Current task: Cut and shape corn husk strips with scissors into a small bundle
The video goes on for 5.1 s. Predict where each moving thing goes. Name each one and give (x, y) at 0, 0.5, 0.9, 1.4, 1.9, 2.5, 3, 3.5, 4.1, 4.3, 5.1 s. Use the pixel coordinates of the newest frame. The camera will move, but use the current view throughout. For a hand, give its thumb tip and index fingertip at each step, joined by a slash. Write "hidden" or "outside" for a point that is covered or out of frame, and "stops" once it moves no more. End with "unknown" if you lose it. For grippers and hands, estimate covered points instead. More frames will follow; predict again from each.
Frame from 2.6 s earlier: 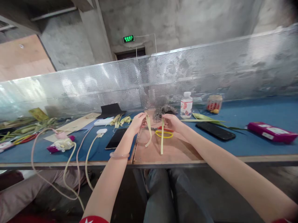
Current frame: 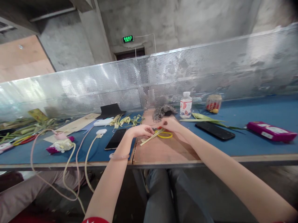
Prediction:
pale green corn husk strips: (153, 136) (154, 135) (154, 135) (153, 135) (153, 136) (150, 137) (148, 138) (147, 138) (148, 137) (153, 130) (155, 122)
left hand: (154, 137)/(155, 135) (155, 135)/(155, 135) (152, 140)/(154, 136) (152, 141)/(153, 135) (151, 137)/(152, 136) (150, 136)/(152, 137) (150, 137)/(154, 136) (151, 139)/(152, 137) (149, 136)/(153, 135) (150, 133)/(154, 129) (152, 128)/(152, 124)
right hand: (161, 124)/(161, 124) (163, 125)/(164, 123) (164, 125)/(166, 123) (161, 127)/(162, 126) (156, 132)/(158, 131) (156, 137)/(155, 137) (156, 137)/(154, 138) (154, 136)/(150, 136) (155, 137)/(155, 139) unknown

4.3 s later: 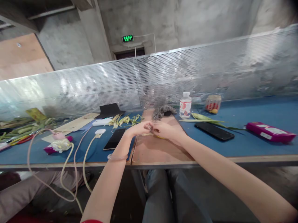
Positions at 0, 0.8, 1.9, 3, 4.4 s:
pale green corn husk strips: (152, 130) (155, 122) (152, 120) (151, 121) (150, 119)

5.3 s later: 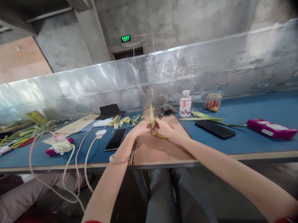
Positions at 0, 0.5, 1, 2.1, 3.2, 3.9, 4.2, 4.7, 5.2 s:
left hand: (152, 130)/(155, 130) (153, 126)/(153, 127) (151, 125)/(151, 125) (153, 121)/(150, 117) (152, 121)/(155, 117) (152, 120)/(151, 114) stops
right hand: (156, 129)/(153, 126) (156, 128)/(151, 124) (154, 127)/(152, 113) (157, 123)/(154, 117) (155, 129)/(151, 115) (150, 127)/(148, 119) (152, 129)/(148, 115) (155, 128)/(149, 117) (157, 125)/(149, 120)

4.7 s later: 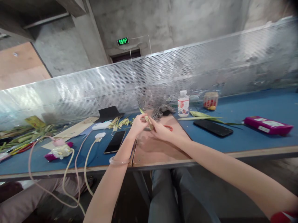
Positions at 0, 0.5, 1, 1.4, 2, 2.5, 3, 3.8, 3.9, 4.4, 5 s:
pale green corn husk strips: (148, 120) (148, 119) (148, 118) (149, 117) (151, 117) (148, 117) (149, 117) (150, 119) (151, 120) (152, 120) (154, 122)
left hand: (150, 123)/(148, 115) (150, 122)/(148, 114) (150, 121)/(148, 112) (151, 123)/(150, 112) (152, 123)/(151, 112) (150, 124)/(149, 113) (150, 127)/(148, 112) (150, 131)/(154, 119) (150, 131)/(155, 119) (150, 132)/(156, 120) (153, 134)/(159, 122)
right hand: (153, 129)/(147, 119) (156, 126)/(147, 121) (154, 124)/(149, 117) (155, 125)/(149, 118) (155, 121)/(152, 118) (149, 121)/(148, 117) (151, 122)/(147, 115) (153, 125)/(149, 111) (154, 124)/(149, 111) (159, 120)/(151, 111) (156, 119)/(154, 110)

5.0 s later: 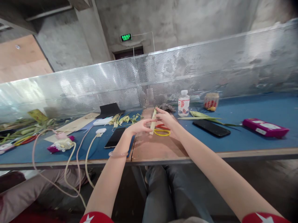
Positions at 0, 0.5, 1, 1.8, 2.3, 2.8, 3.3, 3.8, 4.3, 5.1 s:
pale green corn husk strips: (154, 120) (147, 113) (146, 112) (145, 111) (147, 114) (147, 115) (146, 115) (145, 113) (144, 114) (146, 118)
left hand: (152, 131)/(158, 120) (150, 126)/(151, 113) (148, 124)/(149, 112) (149, 120)/(148, 110) (147, 125)/(151, 120) (149, 126)/(151, 124) (147, 127)/(149, 124) (147, 124)/(148, 121) (146, 118)/(147, 116) (146, 119)/(147, 116)
right hand: (155, 117)/(155, 108) (150, 119)/(150, 111) (150, 121)/(148, 115) (150, 121)/(148, 115) (147, 122)/(147, 119) unknown

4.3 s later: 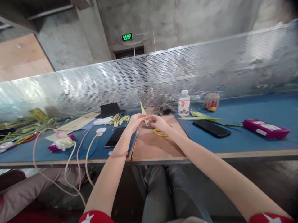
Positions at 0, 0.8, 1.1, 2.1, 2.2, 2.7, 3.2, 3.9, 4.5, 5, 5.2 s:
red and yellow handled scissors: (158, 129) (158, 129) (158, 129) (158, 129) (158, 129) (158, 129) (158, 128) (158, 127) (158, 119) (158, 122) (156, 116)
left hand: (147, 118)/(147, 116) (147, 119)/(147, 116) (147, 120)/(148, 116) (148, 121)/(147, 113) (148, 121)/(147, 113) (147, 121)/(146, 113) (146, 119)/(144, 112) (142, 115)/(138, 109) (144, 116)/(140, 109) unknown
right hand: (147, 124)/(145, 121) (150, 123)/(146, 121) (150, 123)/(146, 121) (150, 122)/(147, 118) (150, 123)/(146, 117) (150, 122)/(144, 118) (158, 131)/(162, 128) (159, 128)/(160, 128) (155, 121)/(158, 123) (158, 122)/(160, 121) (153, 119)/(154, 119)

